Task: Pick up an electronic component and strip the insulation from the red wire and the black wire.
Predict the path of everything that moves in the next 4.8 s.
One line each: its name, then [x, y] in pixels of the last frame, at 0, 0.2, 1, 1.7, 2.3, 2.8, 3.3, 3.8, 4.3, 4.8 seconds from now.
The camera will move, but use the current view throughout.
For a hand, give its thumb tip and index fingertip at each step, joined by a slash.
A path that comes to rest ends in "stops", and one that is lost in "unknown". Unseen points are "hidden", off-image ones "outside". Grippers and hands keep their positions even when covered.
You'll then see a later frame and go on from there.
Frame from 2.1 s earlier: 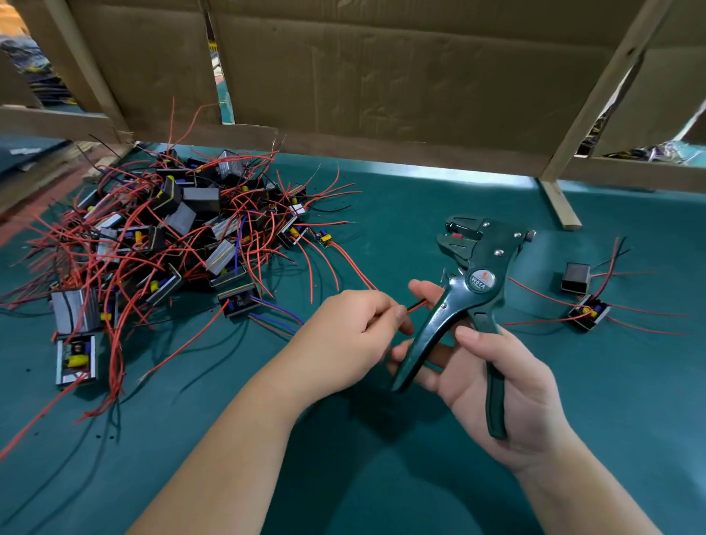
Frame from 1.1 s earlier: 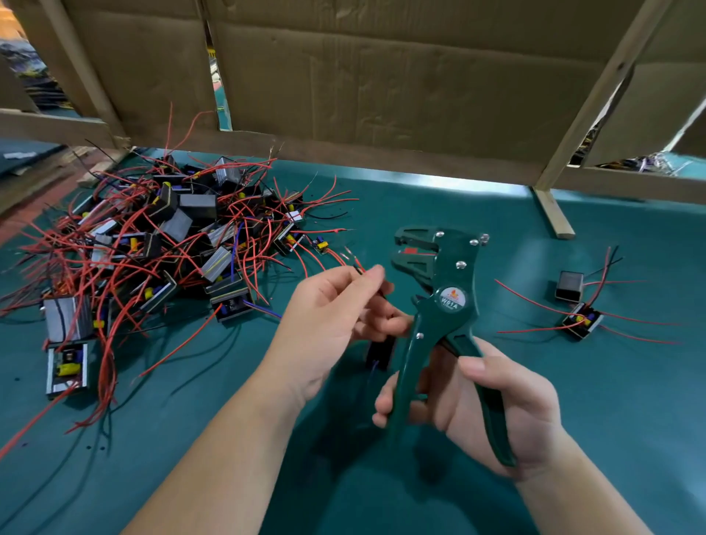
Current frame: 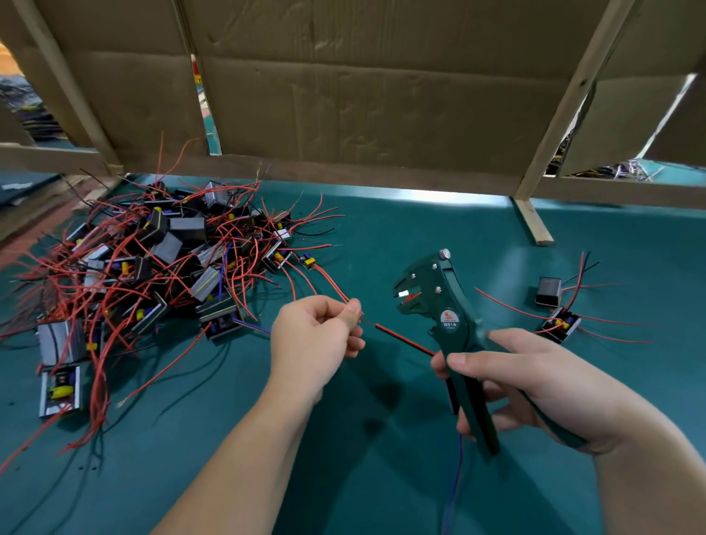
green wire stripper: [455, 331] [436, 344] [480, 336] [445, 339] [419, 349] [467, 351] [522, 383] [498, 294] [515, 296] [450, 304]
black electronic component with wires: [452, 395] [457, 397] [476, 407] [439, 413] hidden hidden hidden hidden hidden [539, 326]
black electronic component with wires: [152, 226] [152, 226] [152, 226] [152, 226] [152, 226] [152, 226] [152, 226] [152, 226] [191, 229] [238, 231]
left hand: [353, 301]/[355, 323] [349, 300]/[350, 321] [344, 302]/[346, 278] [361, 299]/[363, 305] [342, 305]/[348, 312] [367, 372]/[368, 376] [345, 327]/[349, 333] [243, 270]/[258, 236] [145, 250]/[116, 238] [181, 226]/[141, 223]
right hand: [443, 386]/[439, 360] [423, 390]/[416, 364] [510, 403]/[460, 377] [473, 413]/[426, 377] [411, 424]/[401, 372] [460, 393]/[449, 382] [529, 418]/[546, 428] [459, 318]/[502, 346] [473, 310]/[503, 330] [437, 349]/[431, 334]

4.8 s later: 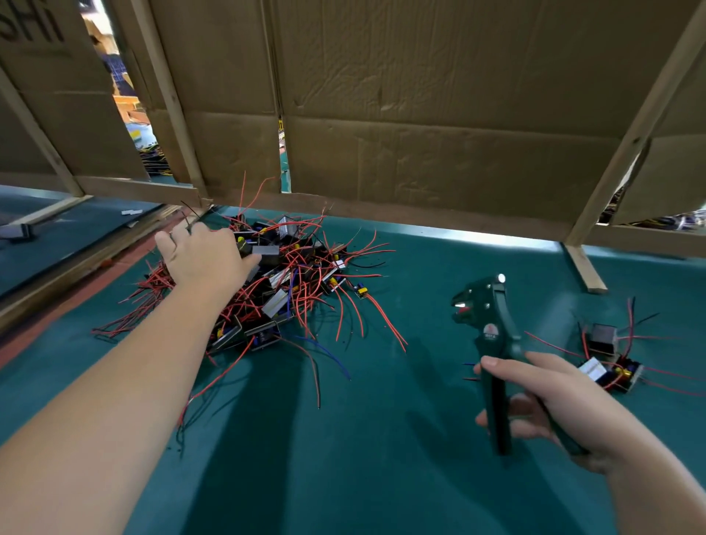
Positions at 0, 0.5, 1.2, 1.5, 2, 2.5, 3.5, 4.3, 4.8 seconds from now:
green wire stripper: [496, 340] [514, 325] [514, 321] [491, 327] [466, 345] [450, 356] [473, 341] [481, 336] [469, 341]
black electronic component with wires: [316, 262] [365, 268] [404, 366] [393, 362] [374, 355] hidden hidden hidden hidden
left hand: [259, 253]/[227, 248] [369, 271]/[372, 247] [417, 391]/[410, 354] [433, 345]/[425, 301] [384, 297]/[399, 302] [394, 299]/[397, 307] [378, 308]/[365, 318] [410, 334]/[408, 328] [383, 306]/[381, 327]
right hand: [484, 380]/[476, 368] [529, 366]/[457, 353] [507, 359]/[444, 324] [485, 367]/[422, 335] [469, 383]/[410, 368] [443, 392]/[396, 384] [472, 347]/[431, 365] [451, 372]/[434, 335] [453, 381]/[424, 339]

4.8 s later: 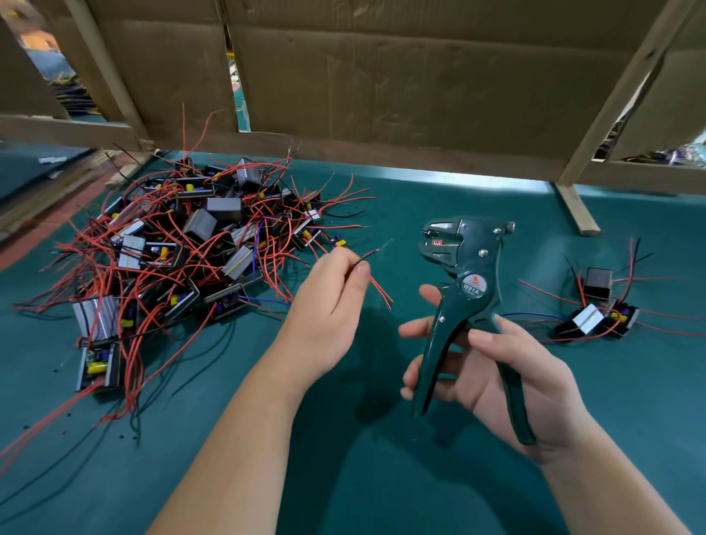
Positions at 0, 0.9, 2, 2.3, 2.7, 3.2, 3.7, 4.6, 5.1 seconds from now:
green wire stripper: [470, 296] [452, 317] [446, 318] [472, 295] [478, 289] [488, 285] [429, 310] [435, 329] [678, 258]
black electronic component with wires: hidden hidden hidden hidden hidden hidden [381, 344] [405, 387] [576, 279]
left hand: [367, 260]/[364, 284] [377, 259]/[386, 279] [370, 260]/[375, 265] [368, 269]/[369, 280] [398, 287]/[404, 293] [398, 300]/[410, 295] [363, 253]/[381, 257] [271, 241]/[288, 255] [286, 260]/[294, 244]
right hand: [453, 344]/[415, 295] [460, 352]/[388, 323] [434, 339]/[400, 348] [463, 313]/[415, 308] [463, 315]/[425, 292] [462, 309]/[433, 286] [418, 358]/[367, 324] [456, 390]/[378, 357] [627, 273]/[618, 248]

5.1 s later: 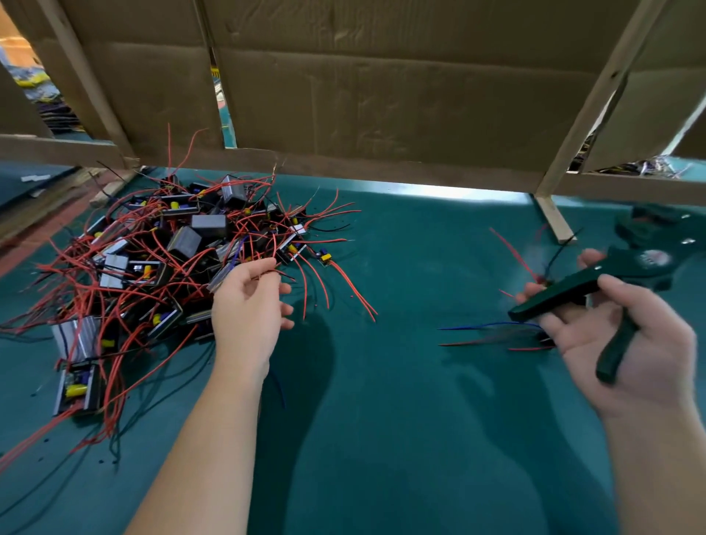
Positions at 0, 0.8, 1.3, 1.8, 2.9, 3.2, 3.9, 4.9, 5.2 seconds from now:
green wire stripper: [640, 267] [540, 274] [554, 277] [549, 281] [488, 273] [471, 281] [452, 292] [430, 326] [431, 326]
black electronic component with wires: [548, 289] hidden hidden hidden [557, 305] stops
black electronic component with wires: hidden hidden hidden [221, 249] [391, 308] [374, 318] hidden hidden hidden
left hand: [269, 275]/[277, 260] [257, 286]/[243, 242] [253, 284]/[242, 260] [234, 255]/[190, 212] [370, 314]/[396, 306] [344, 327]/[380, 289] [380, 307]/[384, 309] [351, 270]/[359, 280] [350, 270]/[355, 279]
right hand: [595, 282]/[585, 258] [508, 285]/[499, 275] [517, 292]/[527, 291] [514, 298]/[515, 288] [481, 313]/[423, 260] [465, 317]/[415, 280] [448, 329]/[399, 297] [424, 354]/[373, 350] [427, 349]/[375, 350]

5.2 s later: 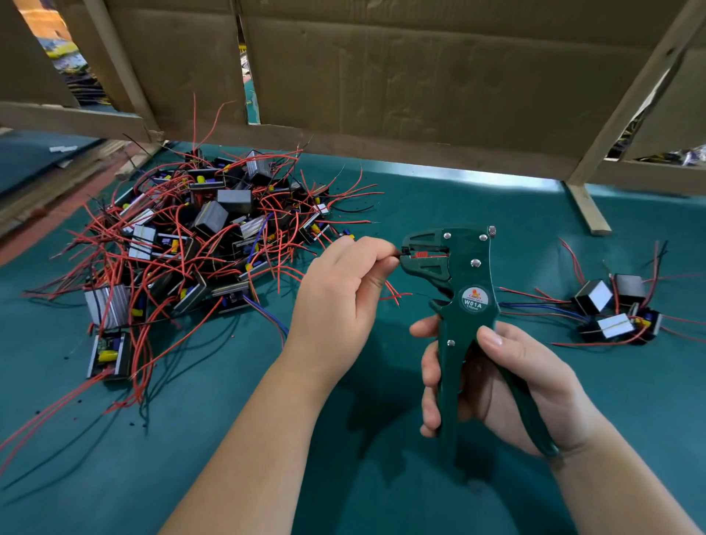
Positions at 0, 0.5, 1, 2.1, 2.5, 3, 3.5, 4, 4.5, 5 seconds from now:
green wire stripper: [469, 309] [468, 314] [467, 305] [464, 299] [454, 303] [453, 304] [491, 290] [502, 289] [467, 313] [465, 315]
left hand: [382, 250]/[386, 259] [377, 249]/[380, 264] [376, 258]/[376, 274] [349, 239]/[366, 244] [368, 252]/[383, 260] [398, 249]/[393, 302] [413, 301]/[421, 306] [387, 256]/[401, 269] [392, 250]/[399, 262] [392, 250]/[397, 260]
right hand: [466, 332]/[405, 332] [463, 340]/[406, 341] [448, 306]/[424, 342] [449, 334]/[405, 303] [440, 342]/[397, 310] [442, 341]/[395, 312] [480, 318]/[433, 287] [500, 317]/[436, 299] [456, 347]/[399, 330] [452, 351]/[404, 339]

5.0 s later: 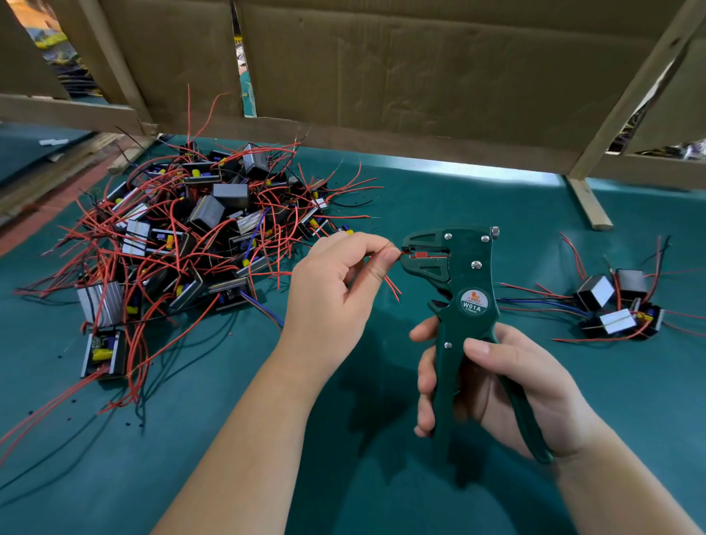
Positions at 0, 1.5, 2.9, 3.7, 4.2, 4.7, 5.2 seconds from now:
green wire stripper: [469, 312] [431, 325] [601, 259] [570, 261] [541, 265] [486, 282] [529, 272]
black electronic component with wires: hidden hidden hidden [422, 242] [451, 292] [432, 316] [416, 338]
left hand: [393, 246]/[398, 256] [337, 245]/[350, 258] [230, 248]/[222, 233] [361, 250]/[366, 225] [397, 273]/[415, 256] [432, 288]/[429, 271] [441, 303]/[434, 308]
right hand: [457, 348]/[406, 336] [416, 383]/[392, 332] [568, 280]/[564, 262] [581, 297]/[504, 261] [564, 302]/[465, 261] [491, 321]/[412, 276] [537, 297]/[446, 258]

